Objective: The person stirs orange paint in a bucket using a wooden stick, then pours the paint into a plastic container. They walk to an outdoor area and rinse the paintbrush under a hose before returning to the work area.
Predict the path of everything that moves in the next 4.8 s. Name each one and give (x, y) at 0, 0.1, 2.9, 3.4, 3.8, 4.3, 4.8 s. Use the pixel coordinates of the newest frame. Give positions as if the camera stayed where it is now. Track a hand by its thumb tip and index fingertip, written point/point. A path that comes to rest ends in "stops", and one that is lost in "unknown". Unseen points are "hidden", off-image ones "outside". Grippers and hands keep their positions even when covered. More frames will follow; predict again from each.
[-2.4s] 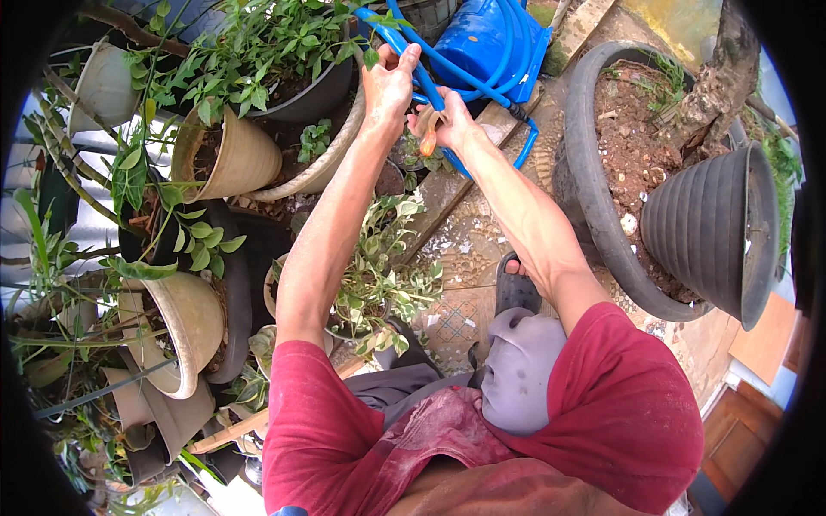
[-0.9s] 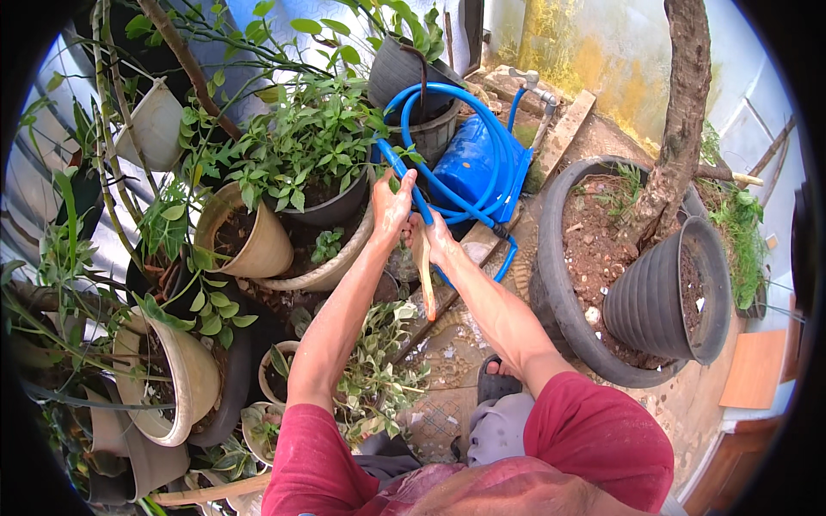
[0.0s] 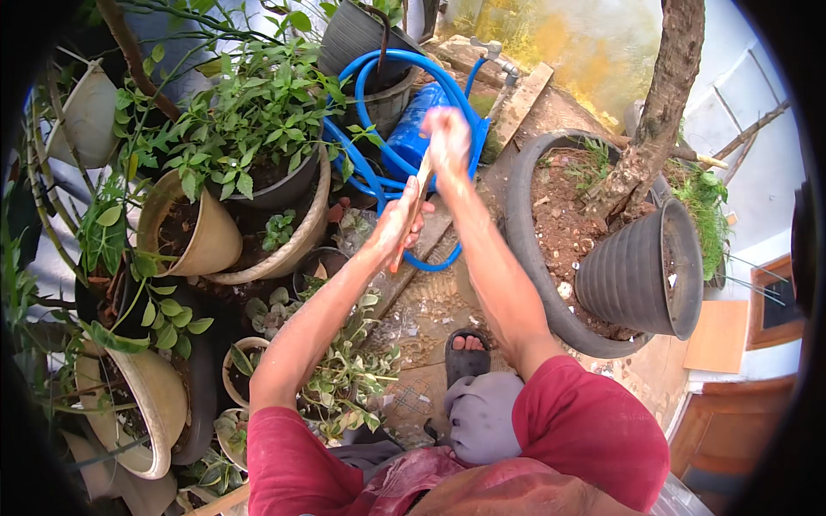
wooden-handled paintbrush: (416, 200) (418, 192) (231, 60) (234, 154) (211, 268) (226, 456) outside
left hand: (409, 184)/(426, 213) (411, 176)/(428, 206) (212, 2)/(309, 48) (233, 145)/(268, 177) (73, 145)/(186, 195) unknown
right hand: (440, 113)/(432, 121) (461, 69)/(454, 74) outside (221, 274)/(252, 214) unknown

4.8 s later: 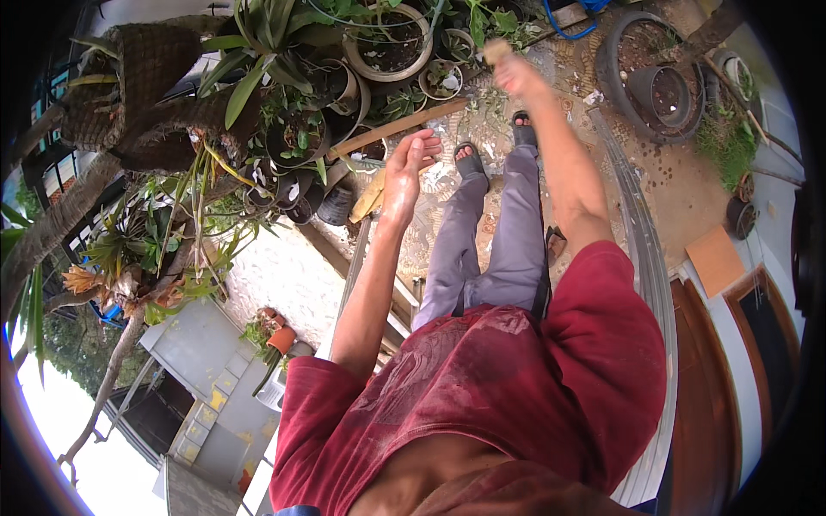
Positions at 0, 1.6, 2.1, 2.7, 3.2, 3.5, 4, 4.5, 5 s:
wooden-handled paintbrush: (498, 55) hidden (429, 253) (134, 323) (265, 310) (227, 330) (210, 338) (254, 351) (260, 364)
left hand: (418, 141)/(430, 134) (322, 222)/(334, 204) (335, 281)/(337, 265) (295, 284)/(294, 269) (281, 312)/(276, 299) (317, 339)/(313, 327) (312, 388)/(308, 377) (293, 382)/(287, 370) (282, 363)/(277, 352)
right hand: (496, 68)/(494, 76) (389, 98)/(401, 111) (449, 258)/(464, 247) (199, 338)/(211, 324) (252, 305)/(254, 294) (232, 328)/(237, 316) (229, 334)/(234, 326) (242, 349)/(243, 340) (249, 362)/(247, 354)

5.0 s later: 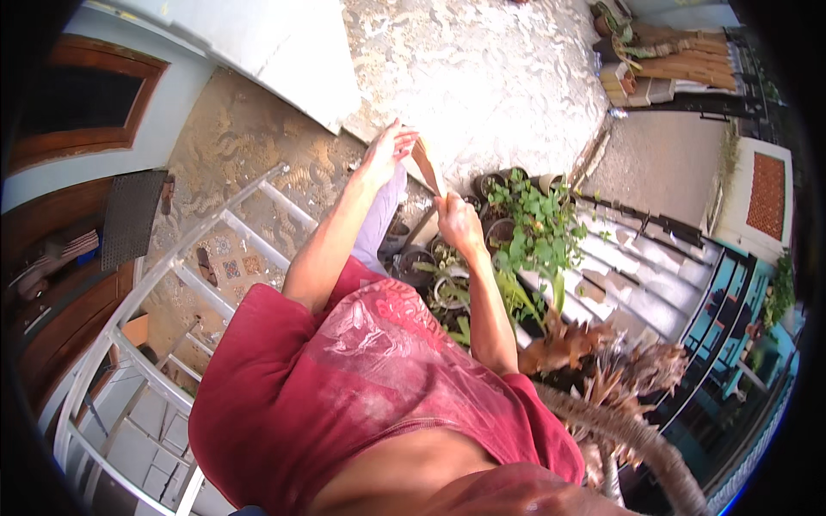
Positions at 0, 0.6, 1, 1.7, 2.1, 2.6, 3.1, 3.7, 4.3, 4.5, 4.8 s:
wooden-handled paintbrush: (427, 168) outside outside hidden outside hidden hidden hidden hidden hidden hidden
left hand: (396, 118)/(416, 127) outside outside outside outside outside unknown
right hand: (447, 191)/(452, 200) outside outside outside outside unknown

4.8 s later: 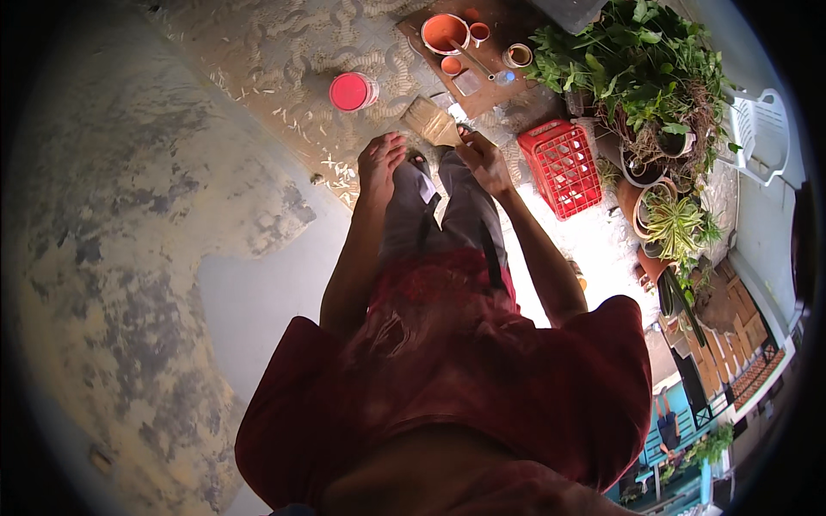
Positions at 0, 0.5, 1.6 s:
wooden-handled paintbrush: (435, 124) (444, 84) (450, 70)
left hand: (385, 139)/(392, 136) (424, 123)/(428, 130) (435, 137)/(433, 142)
right hand: (461, 151)/(463, 146) (462, 95)/(462, 92) (470, 100)/(478, 95)

